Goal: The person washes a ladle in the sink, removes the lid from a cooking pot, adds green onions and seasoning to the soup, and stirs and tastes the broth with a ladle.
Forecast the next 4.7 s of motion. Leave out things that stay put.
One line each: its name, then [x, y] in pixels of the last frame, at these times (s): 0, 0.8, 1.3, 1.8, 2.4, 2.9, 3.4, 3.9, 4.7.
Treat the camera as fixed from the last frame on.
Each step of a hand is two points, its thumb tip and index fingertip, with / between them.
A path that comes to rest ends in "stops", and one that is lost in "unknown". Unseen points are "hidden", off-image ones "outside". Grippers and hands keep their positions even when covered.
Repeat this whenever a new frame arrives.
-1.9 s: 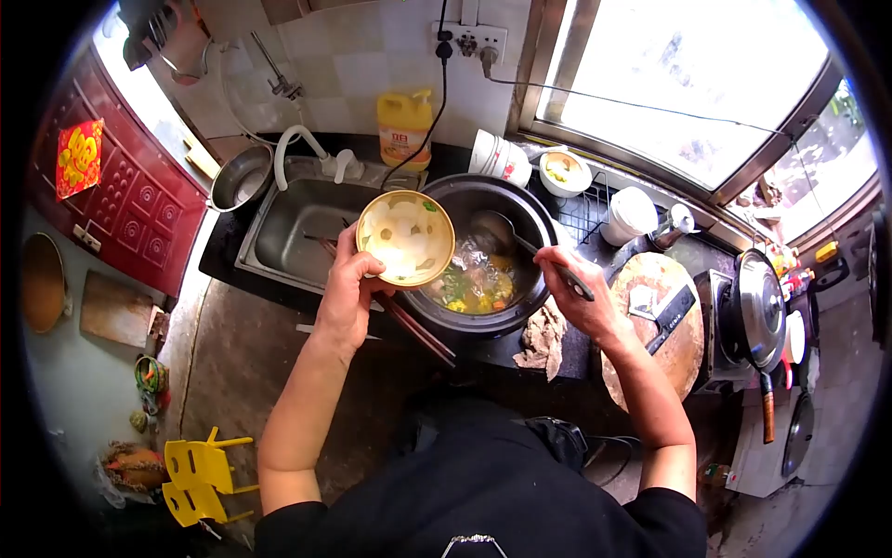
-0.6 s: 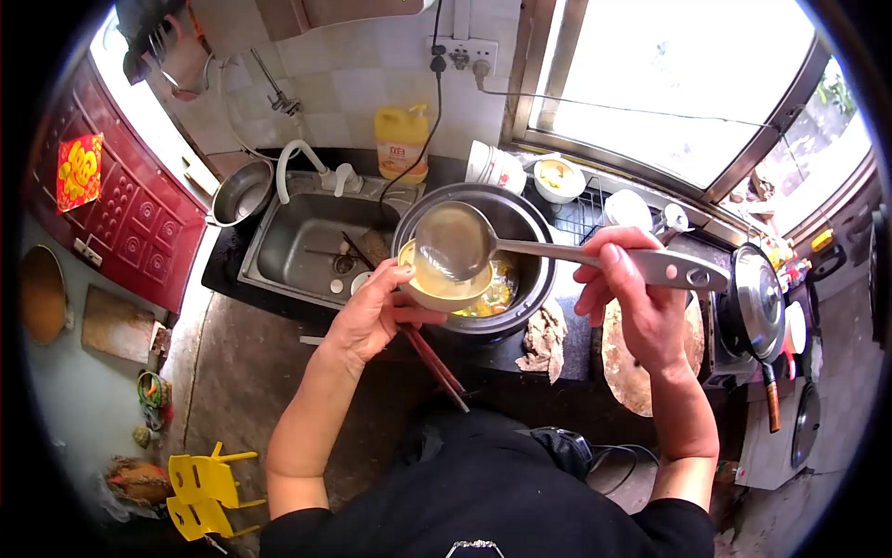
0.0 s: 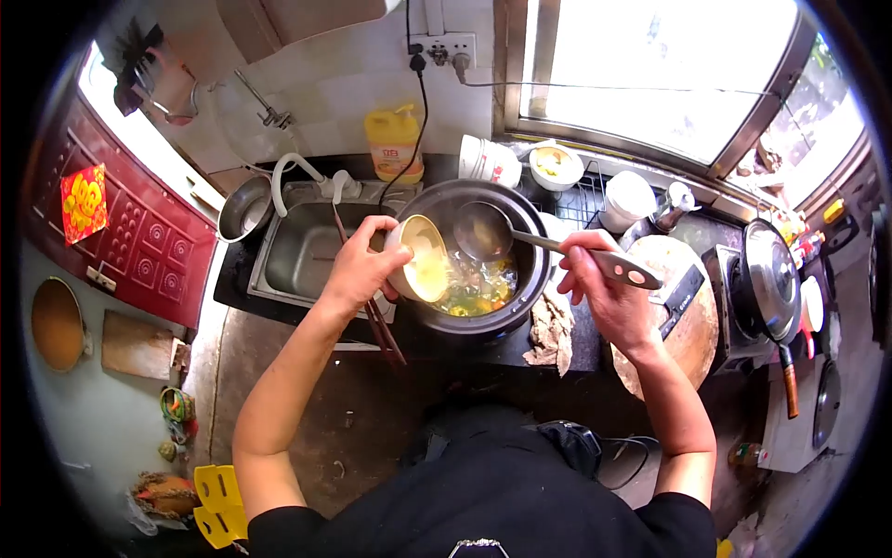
yellow patterned bowl: [417, 259] [397, 250] [540, 266] [696, 327] [653, 316] stops
metal ladle: [549, 246] [511, 292] [544, 320] [544, 320] [544, 320] [544, 320] [447, 262] [450, 249] [405, 252]
pair of long brown chopsticks: [369, 300] [399, 327] [533, 384] [662, 375] [710, 366] [648, 294] [514, 287] [534, 255] [545, 270]
left hand: [409, 252]/[400, 230] [359, 269]/[368, 233] [472, 303]/[476, 230] [674, 338]/[669, 313] [645, 321]/[630, 309] [563, 372]/[567, 361] [440, 277]/[428, 286] [416, 269]/[419, 260] [348, 279]/[355, 268]
right hand: [572, 256]/[564, 249] [536, 317]/[518, 308] [581, 322]/[561, 300] [643, 387]/[654, 362] [719, 374]/[716, 370] [678, 297]/[670, 296] [518, 285]/[518, 279] [535, 248]/[537, 246] [544, 271]/[545, 268]

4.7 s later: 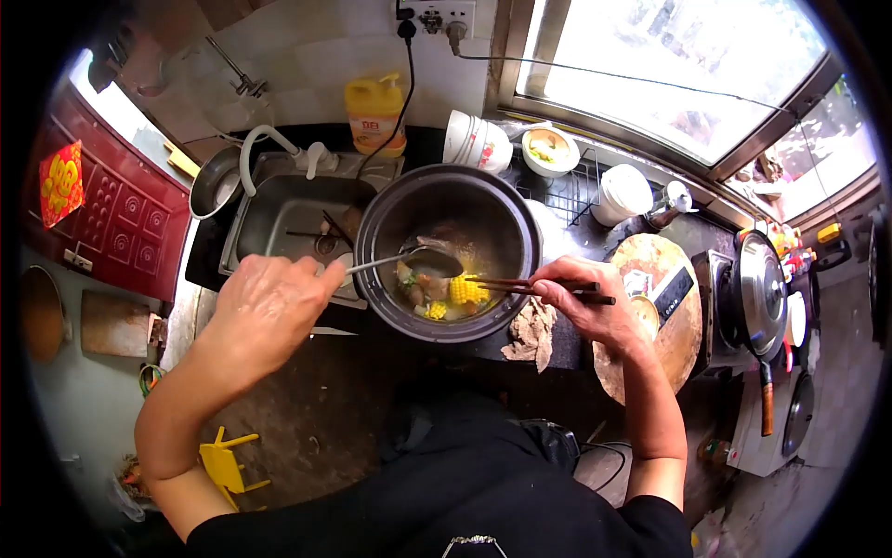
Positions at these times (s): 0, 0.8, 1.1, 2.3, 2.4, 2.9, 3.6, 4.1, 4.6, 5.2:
metal ladle: [376, 262] [384, 249] [381, 251] [384, 271] [380, 275] [364, 268] [397, 286] [395, 311] [393, 262] [392, 271]
pair of long brown chopsticks: [537, 287] [521, 252] [500, 258] [506, 270] [496, 264] [471, 264] [640, 417] [604, 285] [635, 276] [673, 303]
left hand: [311, 295]/[319, 281] [331, 296]/[352, 264] [344, 290]/[355, 264] [330, 311]/[339, 296] [331, 317]/[339, 298] [316, 327]/[323, 300] [334, 350]/[356, 311] [322, 359]/[345, 332] [353, 319]/[361, 294] [364, 312]/[355, 280]
right hand: [536, 289]/[536, 283] [518, 255]/[521, 248] [493, 255]/[500, 253] [510, 261]/[508, 258] [496, 256]/[497, 254] [482, 254]/[484, 254] [676, 259]/[658, 309] [683, 253]/[664, 261] [698, 274]/[677, 273] [665, 322]/[670, 311]

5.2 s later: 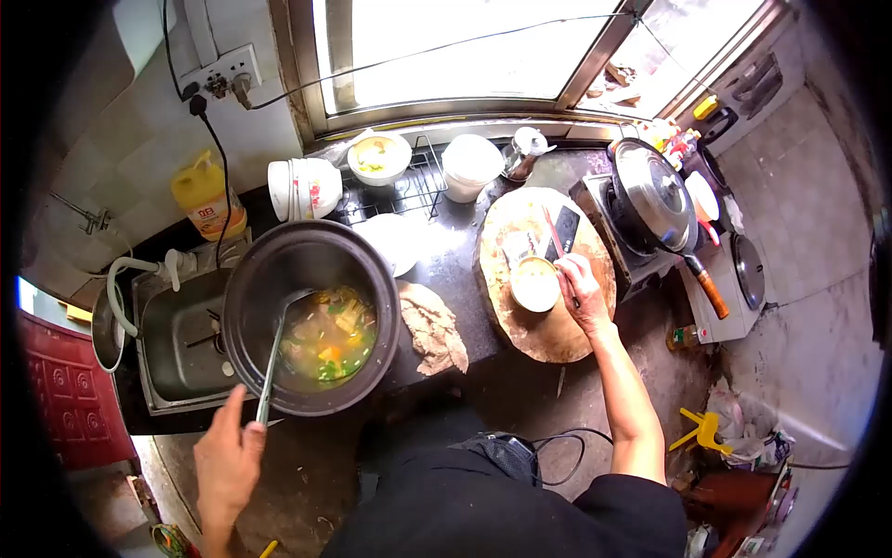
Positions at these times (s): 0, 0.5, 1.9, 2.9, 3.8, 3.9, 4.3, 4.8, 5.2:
metal ladle: [275, 356] [264, 380] stops
small white plastic spoon: hidden hidden [476, 162] [465, 163] [470, 177] [479, 175] [417, 246] [328, 297] [471, 181]
left hand: [256, 423]/[238, 393] [448, 196]/[431, 190] [484, 172]/[466, 178] [468, 170]/[463, 175] [464, 181]/[464, 188] [473, 183]/[474, 188] [399, 297]/[402, 293] [332, 359]/[325, 350] [464, 201]/[462, 203]
right hand: [561, 275]/[560, 263] [578, 264]/[571, 251] [595, 264]/[594, 263] [560, 243]/[559, 242] [534, 213]/[530, 213] [532, 212]/[528, 212] [491, 218]/[487, 219] [440, 234]/[437, 235] [502, 223]/[497, 225]

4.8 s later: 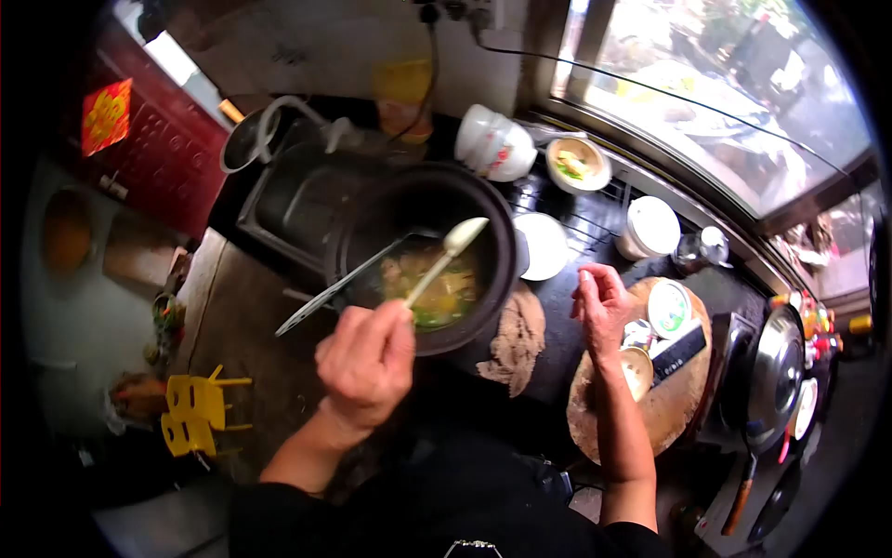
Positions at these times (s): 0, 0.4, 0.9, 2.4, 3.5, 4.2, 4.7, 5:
metal ladle: [344, 282] [344, 282] [344, 282] [365, 263] [386, 316] [460, 334] [469, 324] [473, 308]
small white plastic spoon: [443, 261] [643, 247] hidden hidden hidden hidden hidden hidden
white bowl with dark rim: [538, 247] [538, 247] [538, 247] [538, 247] [538, 247] [538, 247] [560, 301] [480, 388]
left hand: [406, 314]/[405, 303] [626, 260]/[623, 261] [674, 269]/[661, 255] [281, 314]/[300, 288] [344, 372]/[333, 352] [541, 297]/[539, 304] [542, 326]/[547, 316] [460, 405]/[475, 387]
right hand: [585, 275]/[581, 272] [642, 304]/[637, 303] [663, 308]/[660, 304] [683, 343]/[683, 337] [469, 357]/[468, 320] [460, 380]/[469, 365] [479, 357]/[469, 340] [480, 321]/[477, 314]

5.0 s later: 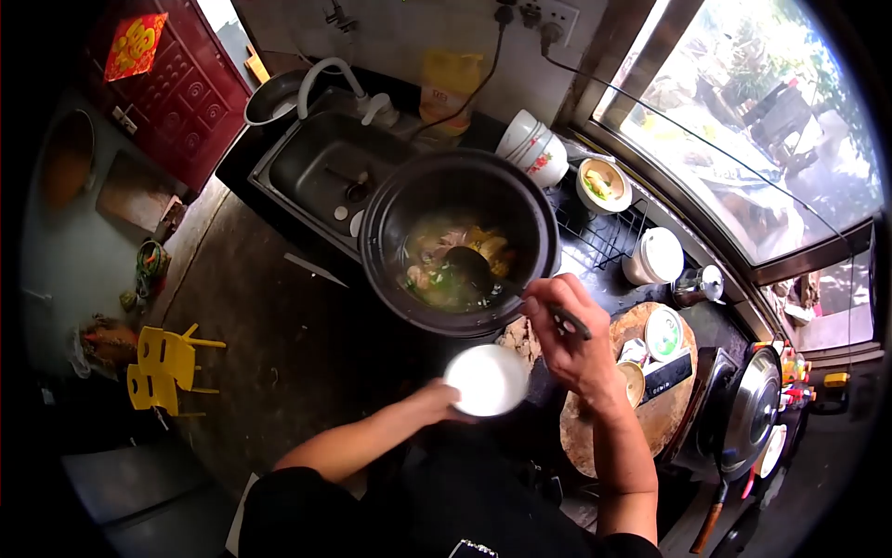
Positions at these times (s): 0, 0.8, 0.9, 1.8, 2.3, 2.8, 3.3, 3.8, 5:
metal ladle: [516, 293] [484, 288] [482, 263] [507, 262] [524, 261] [530, 263] [519, 262] [513, 260] [456, 295]
white bowl with dark rim: [486, 381] [283, 307] [282, 302] [272, 286] [268, 260] [262, 257] [262, 188] [242, 221] [240, 259]
left hand: [462, 396]/[476, 380] [279, 333]/[285, 320] [280, 331]/[287, 317] [264, 299]/[258, 294] [256, 280]/[253, 269] [252, 269]/[249, 254] [244, 189]/[241, 190] [217, 216]/[226, 214] [234, 258]/[249, 246]
right hand: [534, 303]/[534, 295] [490, 294]/[486, 278] [499, 275]/[499, 269] [538, 308]/[533, 306] [597, 293]/[576, 292] [622, 307]/[603, 305] [631, 301]/[610, 298] [637, 308]/[610, 306] [487, 355]/[463, 323]

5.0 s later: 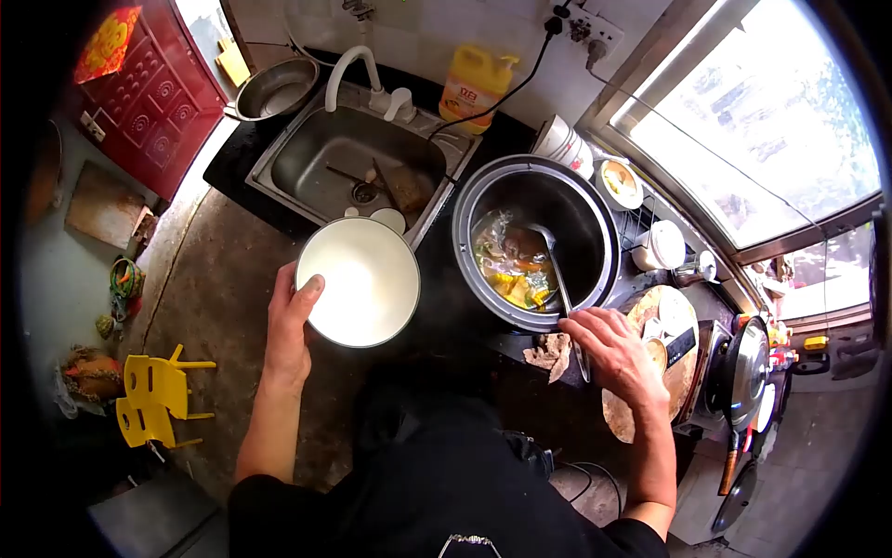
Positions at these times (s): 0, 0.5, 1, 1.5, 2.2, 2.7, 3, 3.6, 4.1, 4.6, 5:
white bowl with dark rim: [357, 282] [377, 329] [394, 388] [804, 386] [865, 209] hidden hidden [316, 326] [298, 297] [576, 357] [598, 302]
left hand: [316, 278]/[314, 260] [315, 313]/[324, 268] outside/[377, 330] unknown

